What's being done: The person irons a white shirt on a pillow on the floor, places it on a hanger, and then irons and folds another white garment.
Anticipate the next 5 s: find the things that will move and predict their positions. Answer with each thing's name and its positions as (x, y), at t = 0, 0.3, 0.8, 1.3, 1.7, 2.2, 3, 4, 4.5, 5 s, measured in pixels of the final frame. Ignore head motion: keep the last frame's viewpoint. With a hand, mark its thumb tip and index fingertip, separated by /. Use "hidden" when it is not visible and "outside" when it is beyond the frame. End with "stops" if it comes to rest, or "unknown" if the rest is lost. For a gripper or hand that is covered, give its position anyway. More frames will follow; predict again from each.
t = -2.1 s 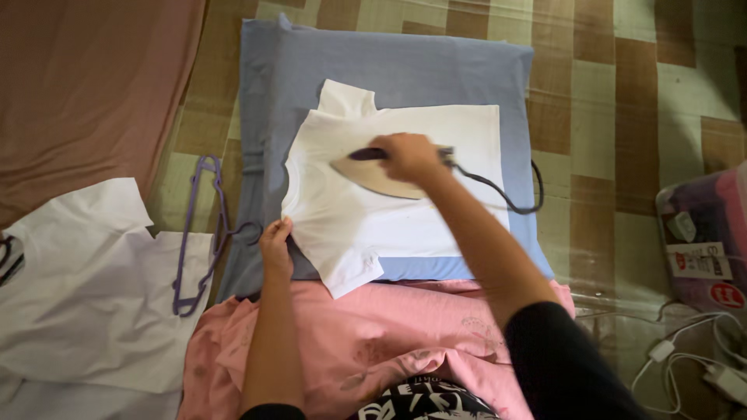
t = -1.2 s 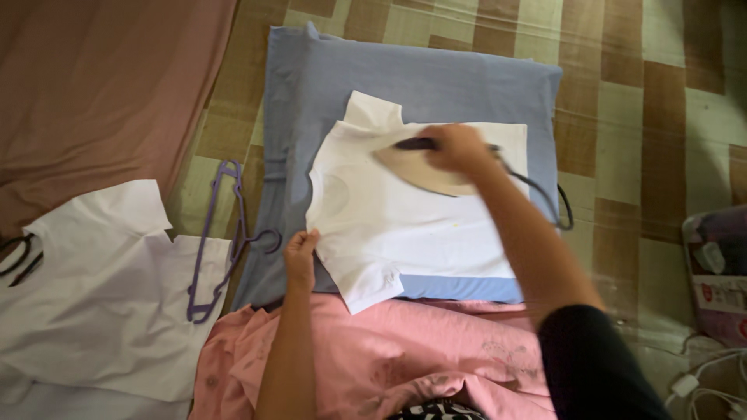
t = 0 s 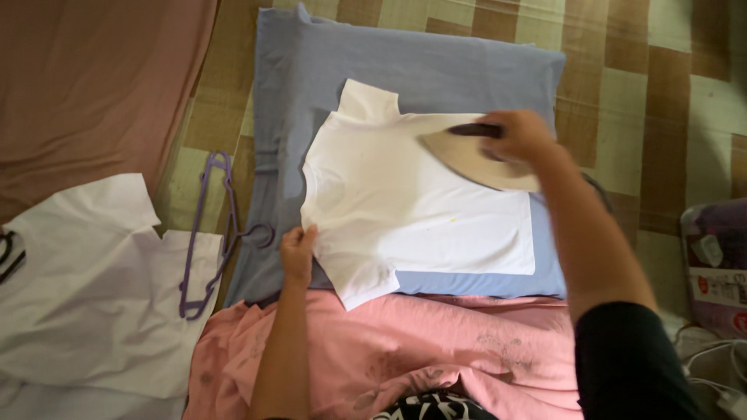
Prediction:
cream and purple clothes iron: (488, 156) (392, 186) (522, 224) (408, 224) (408, 236) (336, 226) (330, 218) (315, 226) (380, 234) (317, 219)
small white T-shirt: (411, 198) (409, 216) (402, 191) (401, 179) (402, 180) (414, 173) (413, 176) (413, 171) (406, 169) (418, 168)
left hand: (315, 225)/(312, 242) (327, 229)/(316, 243) (338, 254)/(330, 253) (329, 254)/(332, 260) (327, 253)/(319, 258) (320, 245)/(320, 247) (324, 252)/(324, 253) (322, 251)/(329, 253) stops
right hand: (486, 148)/(481, 126) (393, 176)/(381, 157) (522, 211)/(524, 191) (409, 218)/(398, 198) (407, 230)/(396, 212) (328, 214)/(315, 199) (326, 206)/(311, 191) (308, 222)/(291, 208) (380, 232)/(365, 214) (309, 213)/(294, 199)

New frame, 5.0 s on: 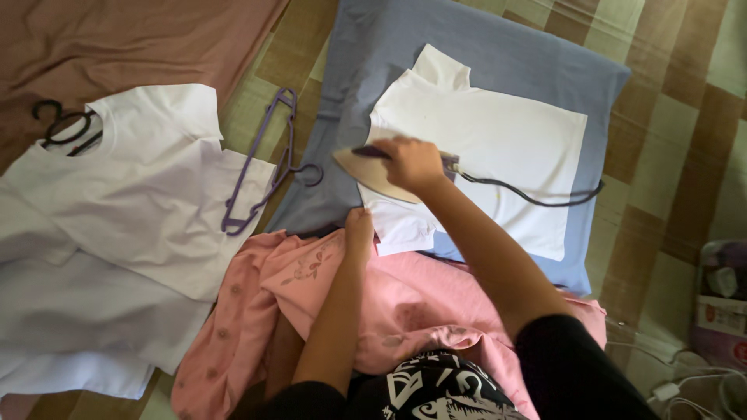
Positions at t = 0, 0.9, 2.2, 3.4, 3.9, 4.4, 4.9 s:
cream and purple clothes iron: (391, 171) (568, 245) (567, 227) (426, 126) (542, 117) (487, 77) (488, 71)
small white T-shirt: (473, 154) (460, 174) (461, 173) (465, 181) (481, 179) (491, 167) (486, 166)
left hand: (368, 211)/(371, 212) (367, 208)/(363, 223) (368, 210)/(359, 215) (384, 211)/(374, 223) (405, 230)/(396, 237) (399, 156)/(387, 148) (408, 151)/(401, 160)
right hand: (385, 164)/(375, 147) (568, 241)/(575, 219) (573, 211)/(582, 191) (427, 118)/(416, 98) (541, 111)/(536, 88) (499, 83)/(478, 72) (501, 73)/(479, 67)

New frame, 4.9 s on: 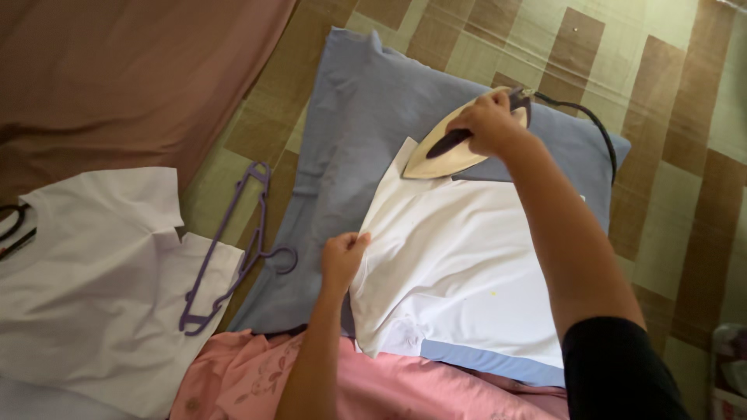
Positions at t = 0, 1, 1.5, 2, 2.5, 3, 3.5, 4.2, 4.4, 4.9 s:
cream and purple clothes iron: (461, 140) (426, 156) (434, 148) (434, 144) (440, 141) (455, 140) (615, 197) (699, 325) outside (592, 379)
small white T-shirt: (458, 257) (459, 259) (458, 256) (457, 258) (460, 259) (461, 266) (442, 252) (437, 229) (466, 242) (469, 275)
left hand: (369, 235)/(363, 241) (365, 235)/(363, 240) (366, 234)/(363, 240) (366, 236)/(361, 241) (367, 237)/(362, 241) (365, 235)/(362, 239) (370, 155)/(359, 152) (463, 276)/(466, 266) (538, 307)/(542, 293) (384, 303)/(372, 298)
right hand: (475, 143)/(451, 136) (435, 164)/(413, 153) (449, 147)/(421, 141) (444, 143)/(418, 130) (452, 141)/(424, 127) (465, 139)/(443, 121) (622, 198)/(630, 172) (724, 318)/(742, 285) outside (615, 369)/(612, 333)

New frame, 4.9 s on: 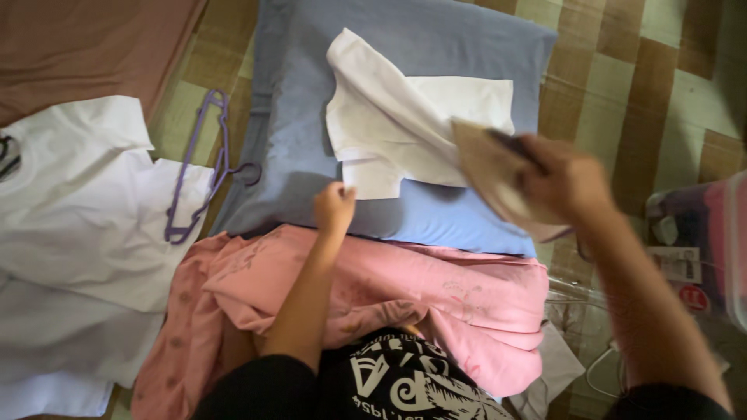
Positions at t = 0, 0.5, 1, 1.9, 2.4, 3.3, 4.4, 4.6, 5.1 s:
cream and purple clothes iron: (511, 181) (423, 203) (380, 193) (356, 184) (372, 198) (356, 183) (539, 232) (616, 226) (610, 218)
left hand: (354, 187)/(344, 186) (334, 154)/(322, 150) (332, 118)/(329, 115) (282, 178)/(274, 166) (286, 183)/(278, 166) (284, 183)/(276, 167) (282, 190)/(272, 172) (279, 193)/(269, 175) (290, 179)/(282, 157)
right hand: (528, 167)/(522, 137) (423, 207)/(416, 184) (381, 197)/(375, 174) (363, 172)/(355, 152) (378, 189)/(370, 165) (359, 181)/(348, 156) (529, 227)/(520, 212) (613, 229)/(614, 216) (607, 230)/(630, 228)

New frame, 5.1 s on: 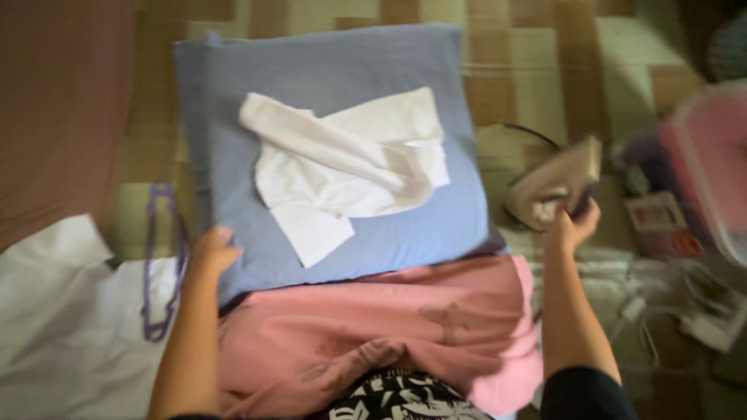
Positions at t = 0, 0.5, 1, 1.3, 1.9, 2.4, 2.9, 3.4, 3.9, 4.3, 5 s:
cream and purple clothes iron: (556, 189) (528, 193) (552, 210) stops
small white T-shirt: (348, 163) (333, 156) (337, 164) (343, 158) (369, 204) (420, 259) (398, 255) (332, 250) (277, 269) (266, 278) (273, 230)
purple plastic hanger: (165, 260) (165, 260) (165, 260) (164, 241) (163, 144) (400, 158) (442, 153) (412, 170) (518, 246) (388, 307) (395, 274)
left hand: (243, 245)/(231, 226) (266, 179)/(261, 178) (285, 227)/(285, 220) (175, 278)/(171, 275) (158, 225)/(149, 215) (375, 304)/(364, 300) (314, 231)/(332, 223) (294, 144)/(289, 146) (257, 174)/(277, 140) (297, 192)/(306, 186) (388, 260)/(410, 223)
right hand: (565, 198)/(586, 189) (525, 211)/(541, 206) (318, 219)/(305, 202) (329, 210)/(329, 200) (383, 175)/(365, 151) (481, 200)/(468, 191) (527, 200)/(521, 188) (445, 209)/(449, 188) (578, 261)/(588, 235) (442, 294)/(447, 274) (406, 264)/(411, 248)

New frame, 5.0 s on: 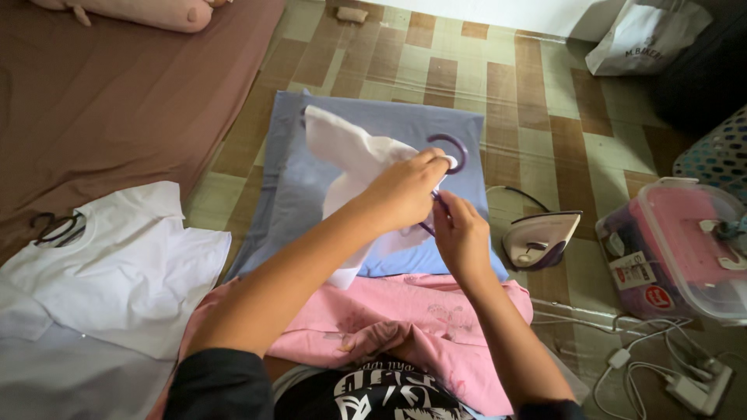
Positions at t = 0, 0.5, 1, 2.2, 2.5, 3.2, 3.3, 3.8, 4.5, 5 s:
small white T-shirt: (362, 181) (370, 220) (375, 239) (378, 206) (382, 198) (402, 161) (403, 159) (409, 143) (318, 139) (172, 180)
purple plastic hanger: (434, 196) (430, 176) (418, 170) (389, 153) (392, 135) (469, 94) (471, 95) (473, 88) (286, 83) outside
left hand: (431, 192)/(447, 165) (427, 143)/(425, 136) (408, 148)/(411, 137) (382, 134)/(392, 117) (389, 104)/(391, 88) (300, 79)/(305, 73) (300, 81)/(304, 75) (284, 75)/(277, 59) (251, 104)/(228, 87) outside
right hand: (438, 204)/(443, 193) (426, 217)/(429, 221) (415, 197)/(434, 192) (444, 182)/(439, 164) (460, 158)/(471, 150) (511, 132)/(522, 116) (510, 135)/(522, 115) (516, 116)/(530, 103) (442, 169)/(439, 124) (294, 196)/(275, 175)

